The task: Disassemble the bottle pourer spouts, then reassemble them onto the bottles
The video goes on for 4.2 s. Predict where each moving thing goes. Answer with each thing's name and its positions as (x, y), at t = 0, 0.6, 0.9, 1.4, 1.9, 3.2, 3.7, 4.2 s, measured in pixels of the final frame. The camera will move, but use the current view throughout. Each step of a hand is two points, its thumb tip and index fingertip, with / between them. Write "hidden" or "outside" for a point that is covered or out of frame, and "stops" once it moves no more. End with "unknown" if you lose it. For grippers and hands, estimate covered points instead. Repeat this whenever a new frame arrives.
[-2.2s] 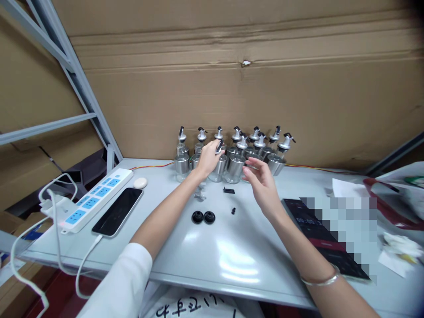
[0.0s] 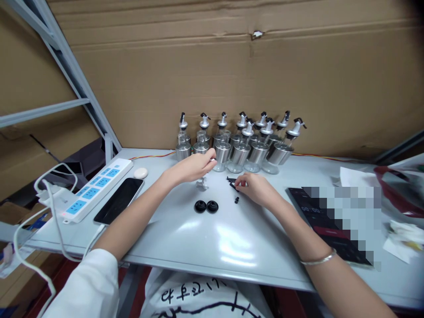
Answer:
silver pourer spout body: hidden (213, 169) (214, 170) (212, 169) (209, 173) (213, 172) (217, 184) (218, 185)
left hand: (215, 162)/(213, 165) (216, 172)/(213, 173) (217, 173)/(214, 174) (216, 172)/(213, 174) (215, 173)/(213, 175) (219, 168)/(219, 169) (226, 184)/(220, 185) (224, 181)/(219, 183)
right hand: (239, 186)/(235, 188) (239, 189)/(237, 190) (240, 189)/(235, 188) (238, 189)/(233, 191) (240, 186)/(232, 188) (233, 179)/(229, 180) (226, 176)/(223, 179) (226, 176)/(229, 185)

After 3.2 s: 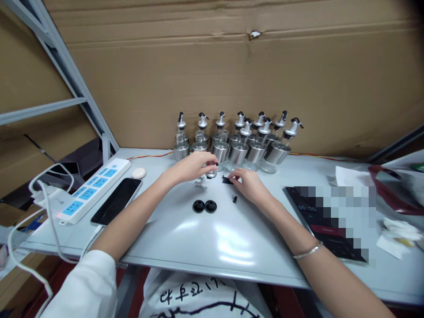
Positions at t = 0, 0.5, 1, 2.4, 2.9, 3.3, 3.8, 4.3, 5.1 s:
silver pourer spout body: (211, 171) (216, 183) (216, 184) (214, 169) (214, 169) (213, 168) (220, 171) stops
small black spout cap: (217, 164) hidden hidden hidden (239, 197) (235, 197) stops
left hand: (217, 167)/(217, 168) (224, 183)/(218, 184) (223, 180)/(218, 183) (217, 168)/(212, 168) (217, 168)/(212, 168) (215, 167)/(210, 167) (221, 170)/(219, 170) (224, 164)/(208, 173) (221, 172)/(214, 175)
right hand: (231, 178)/(227, 180) (224, 176)/(221, 178) (224, 175)/(227, 184) (230, 188)/(227, 186) (237, 204)/(245, 199) (239, 204)/(234, 199) (226, 179)/(222, 174) (230, 167)/(235, 175) (238, 161)/(230, 170)

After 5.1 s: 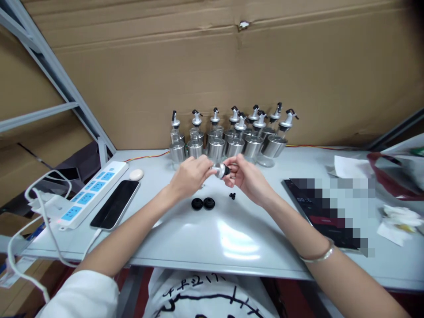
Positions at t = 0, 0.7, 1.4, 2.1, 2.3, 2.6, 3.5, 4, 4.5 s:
glass bottle with steel sleeve: (234, 148) (234, 148) (234, 148) (234, 148) (234, 148) (234, 148) (234, 148) (241, 150) (249, 151)
silver pourer spout body: (218, 170) (206, 176) (210, 179) (207, 175) (184, 156) (192, 174) (194, 175) hidden hidden
black round spout stopper: (226, 170) (211, 177) (218, 181) (214, 176) (224, 168) (218, 188) (202, 198) stops
left hand: (216, 170)/(210, 173) (203, 166)/(195, 180) (208, 180)/(205, 176) (206, 174)/(200, 177) (183, 155)/(181, 170) (188, 169)/(188, 175) (195, 180)/(196, 173) (242, 137)/(243, 113) (246, 135)/(231, 114)
right hand: (232, 158)/(226, 167) (213, 176)/(218, 180) (217, 171)/(219, 177) (214, 171)/(219, 177) (220, 173)/(231, 173) (223, 192)/(218, 190) (212, 192)/(203, 194) (247, 156)/(246, 148) (237, 161)/(255, 137)

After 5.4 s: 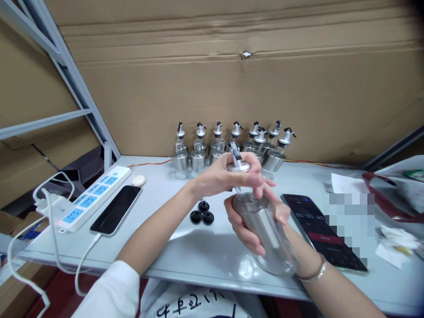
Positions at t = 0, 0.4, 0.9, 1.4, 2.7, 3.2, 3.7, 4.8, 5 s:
glass bottle with steel sleeve: (260, 226) (246, 214) (251, 164) (246, 172) (234, 162) stops
silver pourer spout body: (238, 163) (219, 155) (178, 133) (178, 138) (210, 185) (217, 188) (206, 168) (205, 179) (207, 181)
black spout lever: (235, 151) (213, 147) (176, 126) (181, 130) (215, 182) (220, 188) (232, 186) (226, 188) (226, 189)
left hand: (268, 181)/(248, 178) (249, 169)/(230, 166) (187, 136)/(183, 131) (179, 148)/(179, 139) (212, 198)/(207, 192) (217, 200)/(212, 197) (215, 175)/(203, 172) (211, 178)/(208, 181) (214, 180)/(212, 184)
right hand: (280, 221)/(241, 220) (246, 203)/(220, 199) (245, 164)/(260, 153) (241, 170)/(251, 157) (220, 186)/(221, 178) (220, 185)/(220, 192) (233, 178)/(230, 187) (232, 191)/(228, 193) (228, 184)/(226, 187)

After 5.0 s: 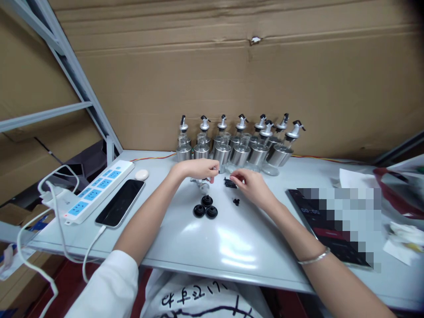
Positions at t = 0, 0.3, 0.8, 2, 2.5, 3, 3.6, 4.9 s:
silver pourer spout body: (211, 175) (217, 182) (204, 176) (214, 178) (222, 172) (211, 177) (214, 185) (214, 185)
black round spout stopper: hidden (212, 186) (200, 179) (216, 181) (228, 174) (217, 176) (222, 184) (220, 185)
small black spout cap: (219, 171) (226, 178) (228, 185) (236, 200) (235, 201) (237, 201) hidden hidden
left hand: (218, 174)/(216, 178) (228, 181)/(224, 188) (213, 178)/(209, 177) (213, 178)/(215, 178) (220, 174)/(222, 174) (208, 181)/(211, 177) (212, 187)/(214, 181) (222, 196)/(217, 180)
right hand: (232, 179)/(230, 182) (228, 177)/(225, 182) (229, 186)/(231, 192) (234, 194)/(234, 200) (239, 205)/(231, 202) (237, 209)/(231, 206) (221, 184)/(226, 185) (220, 182)/(228, 188)

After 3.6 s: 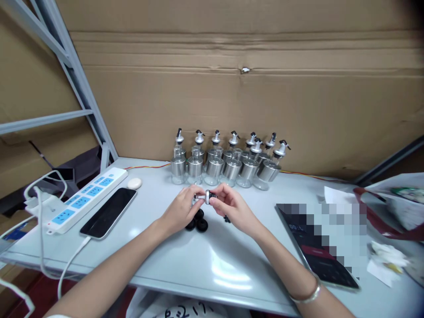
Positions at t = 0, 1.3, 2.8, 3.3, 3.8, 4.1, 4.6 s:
glass bottle with steel sleeve: (248, 170) (248, 170) (248, 170) (248, 170) (248, 170) (251, 169) (252, 181)
silver pourer spout body: (205, 197) (204, 197) (186, 192) (190, 192) hidden hidden hidden
silver pourer spout body: (256, 147) (256, 147) (256, 147) (256, 147) (256, 147) (259, 148) (259, 159)
black round spout stopper: (212, 197) (210, 198) (210, 215) (207, 219) stops
left hand: (203, 199)/(205, 193) (211, 209)/(208, 192) (189, 198)/(189, 187) (193, 199)/(195, 187) (199, 201)/(202, 191) (198, 201)/(202, 192) (202, 193)/(202, 190)
right hand: (211, 197)/(216, 198) (209, 195)/(218, 201) (212, 214)/(206, 213) (216, 201)/(211, 202) (239, 174)/(245, 162) (243, 174)/(249, 166) (242, 181)/(253, 174)

